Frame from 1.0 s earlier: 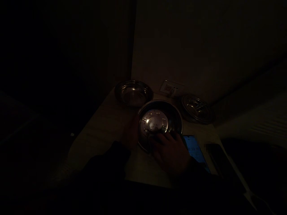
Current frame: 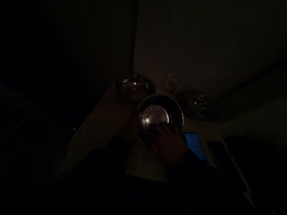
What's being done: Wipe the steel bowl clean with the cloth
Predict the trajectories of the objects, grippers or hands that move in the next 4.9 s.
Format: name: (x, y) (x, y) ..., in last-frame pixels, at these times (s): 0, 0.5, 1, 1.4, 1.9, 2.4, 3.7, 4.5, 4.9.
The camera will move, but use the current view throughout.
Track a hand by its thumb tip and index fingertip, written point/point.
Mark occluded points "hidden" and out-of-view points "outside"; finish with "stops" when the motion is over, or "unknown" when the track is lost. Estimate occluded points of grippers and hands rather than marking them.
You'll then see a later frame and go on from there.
dark blue-green cloth: (160, 131) (161, 132) (161, 133) (161, 133) (160, 132) (159, 130) (158, 137) (169, 136) (156, 139)
right hand: (150, 140)/(147, 133) (149, 139)/(146, 133) (148, 139)/(146, 133) (148, 139)/(145, 133) (148, 139)/(145, 133) (146, 136)/(143, 129) (155, 145)/(151, 134) (171, 142)/(170, 133) (160, 146)/(150, 133)

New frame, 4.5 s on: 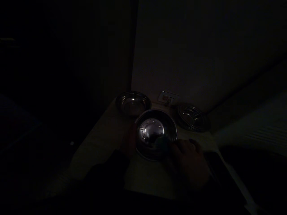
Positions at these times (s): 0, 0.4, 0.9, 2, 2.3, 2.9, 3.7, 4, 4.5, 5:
dark blue-green cloth: (165, 147) (154, 150) (153, 150) (148, 157) (161, 158) (164, 158) (158, 155) (157, 151) (167, 151) (169, 152)
right hand: (167, 153)/(166, 145) (157, 158)/(147, 145) (154, 156)/(146, 147) (150, 170)/(140, 149) (163, 169)/(150, 163) (149, 160)/(142, 153) (142, 154)/(137, 147) (150, 158)/(146, 148) (161, 159)/(154, 150) (165, 156)/(175, 138)

